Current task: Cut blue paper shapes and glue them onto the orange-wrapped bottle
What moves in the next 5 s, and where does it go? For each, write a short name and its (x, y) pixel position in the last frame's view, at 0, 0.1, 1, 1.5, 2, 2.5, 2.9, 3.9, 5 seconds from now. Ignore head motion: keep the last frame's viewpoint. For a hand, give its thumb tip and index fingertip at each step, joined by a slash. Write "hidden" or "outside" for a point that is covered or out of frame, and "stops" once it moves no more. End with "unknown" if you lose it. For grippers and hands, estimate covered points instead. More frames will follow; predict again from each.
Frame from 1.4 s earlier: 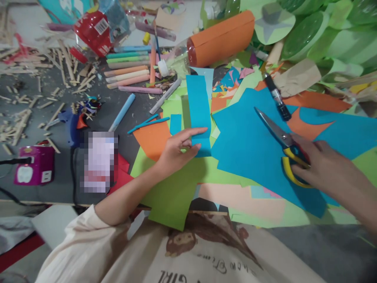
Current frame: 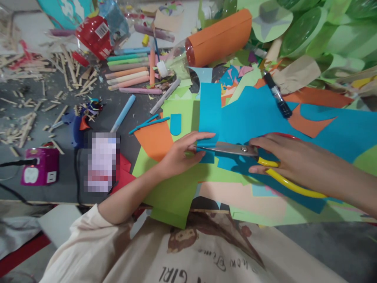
blue paper strip: (210, 119) (210, 120) (209, 126) (208, 126) (201, 122) (200, 123) (207, 126) (184, 99) (206, 137)
red and yellow handled scissors: (254, 152) (255, 152) (255, 153) (257, 156) (276, 150) (294, 134) (294, 129) stops
orange-wrapped plastic bottle: (207, 45) (207, 45) (207, 45) (207, 45) (207, 45) (207, 45) (207, 45) hidden (250, 148)
left hand: (206, 152)/(216, 138) (207, 152)/(215, 138) (203, 152)/(216, 138) (205, 152)/(216, 139) (205, 147)/(211, 135) (195, 137)/(198, 136) (196, 136)/(192, 122) (184, 125)/(188, 116) (203, 146)/(209, 132)
right hand: (249, 167)/(246, 150) (248, 166)/(245, 150) (249, 167)/(245, 151) (254, 169)/(248, 151) (273, 163)/(271, 147) (306, 129)/(304, 123) (237, 44)/(231, 25) unknown

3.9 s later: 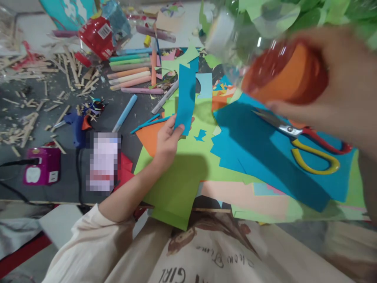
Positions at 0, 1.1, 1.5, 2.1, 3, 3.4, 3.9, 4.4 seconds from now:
blue paper strip: (186, 98) (208, 136) (206, 134) (206, 134) (203, 134) stops
left hand: (186, 124)/(189, 115) (205, 145)/(211, 131) (209, 150)/(212, 133) (203, 150)/(214, 135) (205, 153)/(210, 136) (205, 149)/(211, 132) (205, 151)/(208, 132) (206, 152)/(206, 133)

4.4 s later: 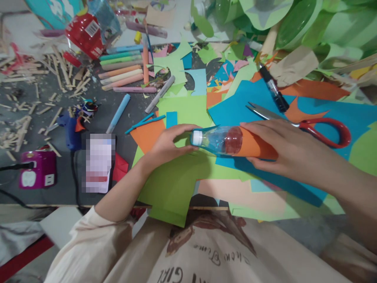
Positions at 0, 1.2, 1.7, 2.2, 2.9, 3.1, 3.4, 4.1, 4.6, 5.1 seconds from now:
orange-wrapped plastic bottle: (240, 141) (248, 141) (253, 137) (252, 137) (252, 138) (251, 138) (252, 138) stops
left hand: (200, 150)/(200, 131) (200, 148)/(198, 132) (197, 147)/(198, 131) (199, 145)/(199, 128) (199, 147)/(200, 129) (200, 146)/(200, 128) (194, 137)/(196, 127) (200, 134)/(190, 137) (198, 132)/(187, 133) (196, 132)/(188, 130)
right hand: (248, 153)/(239, 127) (228, 157)/(231, 118) (205, 149)/(209, 118) (204, 150)/(209, 119) (206, 146)/(211, 128) (207, 147)/(212, 127) (206, 147)/(213, 130) (206, 150)/(214, 135) (205, 149)/(216, 130) (205, 144)/(215, 126)

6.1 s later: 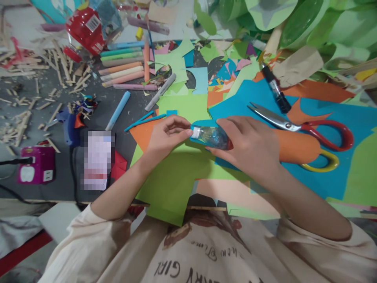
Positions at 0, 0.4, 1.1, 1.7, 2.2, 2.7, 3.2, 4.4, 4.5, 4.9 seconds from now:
blue paper strip: (201, 123) (201, 124) (202, 130) (202, 126) (202, 126) (203, 125) (204, 126) (202, 133) (202, 133) (200, 129)
left hand: (198, 133)/(188, 129) (199, 134)/(187, 129) (194, 140)/(185, 131) (197, 136)/(187, 129) (200, 138)/(185, 140) (198, 139)/(187, 142) (197, 139)/(199, 126) (199, 138)/(211, 128) (199, 137)/(212, 129) (199, 140)/(200, 121)
right hand: (206, 144)/(215, 124) (205, 145)/(215, 125) (208, 147)/(211, 131) (207, 148)/(214, 127) (207, 147)/(217, 127) (208, 146)/(217, 126) (208, 146)/(219, 127) (207, 152)/(210, 132) (207, 152)/(209, 133) (206, 149)/(212, 130)

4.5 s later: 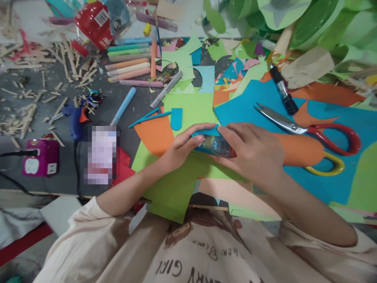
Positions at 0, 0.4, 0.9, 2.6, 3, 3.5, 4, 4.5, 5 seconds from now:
blue paper strip: (207, 131) (205, 127) (194, 127) (201, 135) stops
orange-wrapped plastic bottle: (259, 146) (260, 146) (265, 140) (232, 43) stops
black pen: (283, 90) (283, 90) (283, 90) hidden (247, 119) (236, 135) (234, 137) (232, 136) (234, 133)
left hand: (205, 135)/(217, 128) (204, 138)/(205, 119) (191, 127)/(191, 118) (200, 142)/(196, 130) stops
right hand: (211, 151)/(214, 132) (210, 148)/(216, 129) (212, 142)/(226, 111) unknown

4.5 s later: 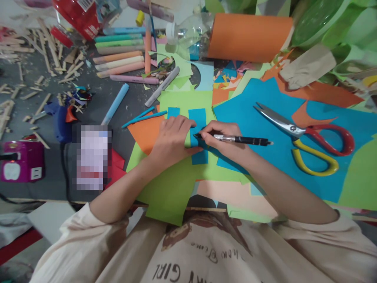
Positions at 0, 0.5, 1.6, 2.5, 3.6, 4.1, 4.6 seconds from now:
black pen: (233, 138) (235, 136) (238, 136) (246, 128) (248, 128) (252, 124) (239, 138)
right hand: (201, 135)/(205, 141) (203, 137)/(208, 144) (206, 130)/(211, 138) (210, 125)/(217, 133) (212, 127)/(221, 135) (214, 127)/(221, 135) (206, 136)/(212, 144)

